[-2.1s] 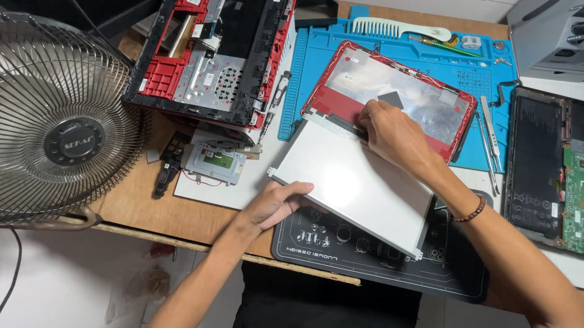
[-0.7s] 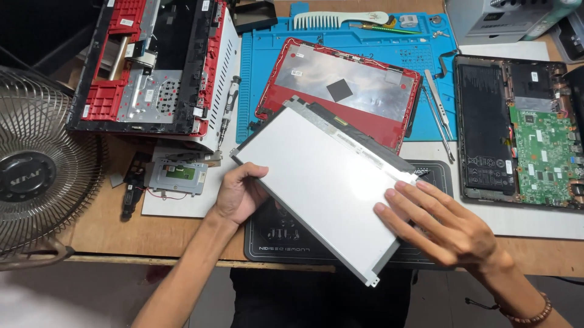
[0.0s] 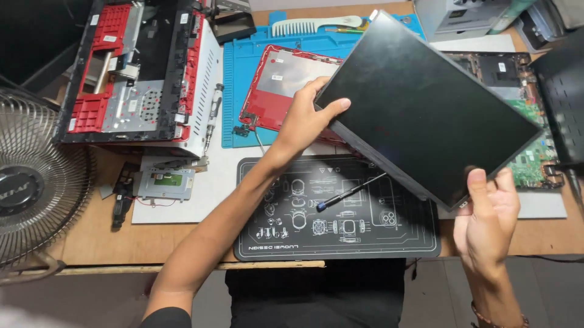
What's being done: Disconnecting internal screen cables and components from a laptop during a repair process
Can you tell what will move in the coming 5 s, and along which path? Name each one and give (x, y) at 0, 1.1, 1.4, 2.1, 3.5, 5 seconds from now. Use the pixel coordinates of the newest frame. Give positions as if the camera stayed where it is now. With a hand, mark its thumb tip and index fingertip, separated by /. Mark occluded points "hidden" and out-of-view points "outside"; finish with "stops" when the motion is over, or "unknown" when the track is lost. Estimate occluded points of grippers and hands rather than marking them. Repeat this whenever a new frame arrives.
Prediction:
laptop LCD panel: (427, 109) (503, 120) (502, 118) (487, 118) stops
black screwdriver with blue cap: (349, 192) (349, 192) (349, 192) (365, 187) (319, 76) (308, 88)
left hand: (347, 101)/(347, 81) (467, 55)/(473, 43) (459, 69)/(464, 61) (272, 125)/(268, 117) (248, 132)/(253, 132) (253, 124)/(252, 119)
right hand: (474, 171)/(482, 165) (538, 195)/(515, 184) (542, 204)/(535, 185) (364, 201)/(325, 188) (275, 70)/(289, 47) (263, 70)/(272, 62)

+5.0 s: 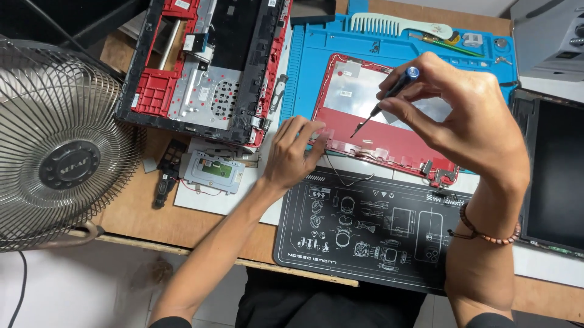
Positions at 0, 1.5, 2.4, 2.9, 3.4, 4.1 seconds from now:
black screwdriver with blue cap: (383, 102) (368, 89) (338, 106) stops
left hand: (328, 138)/(324, 130) (318, 114)/(320, 113) (306, 119)/(324, 113) (310, 127)/(328, 122) stops
right hand: (382, 105)/(396, 100) (366, 87)/(379, 86) (340, 102)/(357, 95) (338, 102)/(359, 96) (336, 103)/(350, 95) (337, 104)/(347, 94)

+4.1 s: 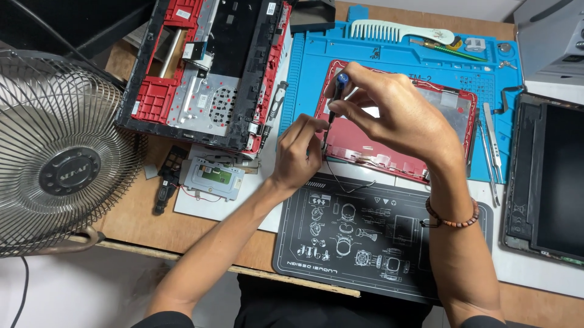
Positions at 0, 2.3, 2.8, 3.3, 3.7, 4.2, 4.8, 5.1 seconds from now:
black screwdriver with blue cap: (333, 111) (331, 120) (331, 128) (332, 131) (333, 131) (331, 122) (325, 122) (323, 124)
right hand: (333, 108)/(344, 98) (341, 110)/(342, 105) (336, 121)/(338, 108) (339, 124)/(338, 109) (345, 119)/(338, 109) (340, 115)/(333, 102) (331, 118)/(327, 104) (330, 116)/(322, 106)

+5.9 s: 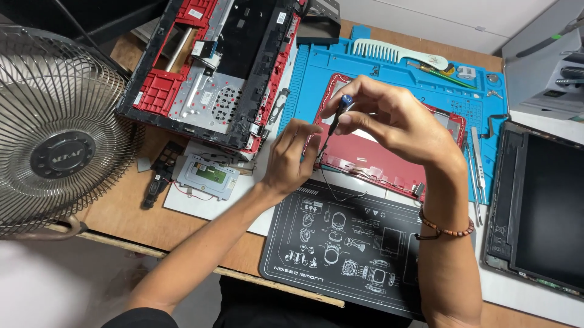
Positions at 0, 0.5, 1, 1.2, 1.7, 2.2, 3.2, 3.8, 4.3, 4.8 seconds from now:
black screwdriver with blue cap: (334, 127) (329, 128) (364, 96) (363, 97) (365, 92) (331, 110) (322, 119) (334, 111) stops
left hand: (316, 136)/(320, 132) (316, 138)/(318, 133) (327, 139)/(322, 130) (323, 137)/(321, 131) (321, 134)/(317, 130) (318, 136)/(311, 134) (313, 133)/(308, 132) (315, 133)/(311, 131) stops
right hand: (340, 118)/(333, 111) (334, 118)/(328, 110) (378, 80)/(384, 67) (379, 80)/(384, 66) (384, 74)/(393, 60) (331, 102)/(344, 89) (318, 117)/(333, 105) (338, 103)/(349, 89) (347, 102)/(347, 86) (348, 103)/(342, 91)

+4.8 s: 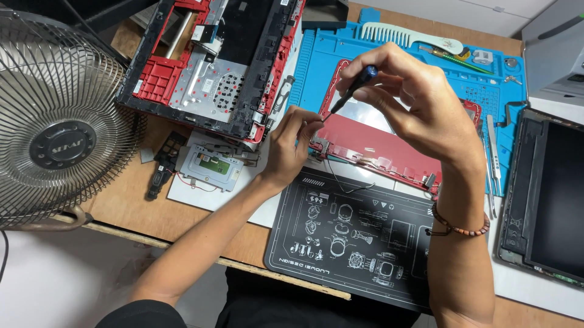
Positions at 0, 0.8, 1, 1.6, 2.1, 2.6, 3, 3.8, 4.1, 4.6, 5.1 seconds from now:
black screwdriver with blue cap: (342, 101) (333, 108) (331, 110) (331, 111) (327, 116) (323, 116) stops
left hand: (319, 123)/(319, 121) (314, 119)/(318, 118) (313, 120)/(318, 118) (319, 125)/(321, 126) (324, 130)/(323, 129) (322, 128)/(323, 124) (317, 125)/(319, 125) (322, 128)/(314, 131) (319, 127)/(319, 128) (319, 128)/(323, 122) (320, 127)/(318, 127)
right hand: (356, 89)/(349, 76) (342, 95)/(339, 85) (338, 97)/(335, 89) (329, 106)/(350, 91) (323, 116)/(349, 98) (315, 117)/(317, 106) (319, 112)/(327, 93) (315, 116)/(318, 103) (322, 109)/(323, 99) (322, 105)/(325, 102) (318, 108)/(324, 100)

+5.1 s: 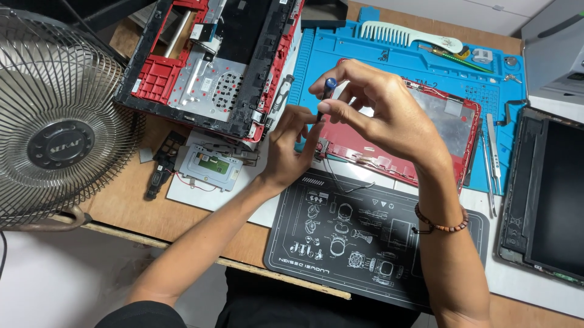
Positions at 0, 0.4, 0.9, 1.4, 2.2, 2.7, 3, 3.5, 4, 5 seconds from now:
black screwdriver with blue cap: (322, 110) (321, 110) (323, 107) (360, 74) (366, 70) (356, 76) (333, 89) (335, 88) (338, 85) (334, 93)
left hand: (319, 126)/(318, 126) (318, 126)/(317, 124) (322, 127)/(315, 122) (324, 124)/(319, 112) (321, 121)/(315, 119) (308, 115)/(307, 115) (311, 117)/(312, 114) (311, 117)/(314, 114) (311, 117)/(314, 114) (309, 115)/(316, 110)
right hand: (317, 106)/(323, 98) (318, 105)/(324, 98) (323, 98)/(325, 92) (374, 56)/(386, 49) (384, 48)/(394, 40) (370, 56)/(384, 47) (338, 80)/(346, 72) (341, 76)/(347, 70) (346, 75)/(343, 59) (337, 80)/(340, 71)

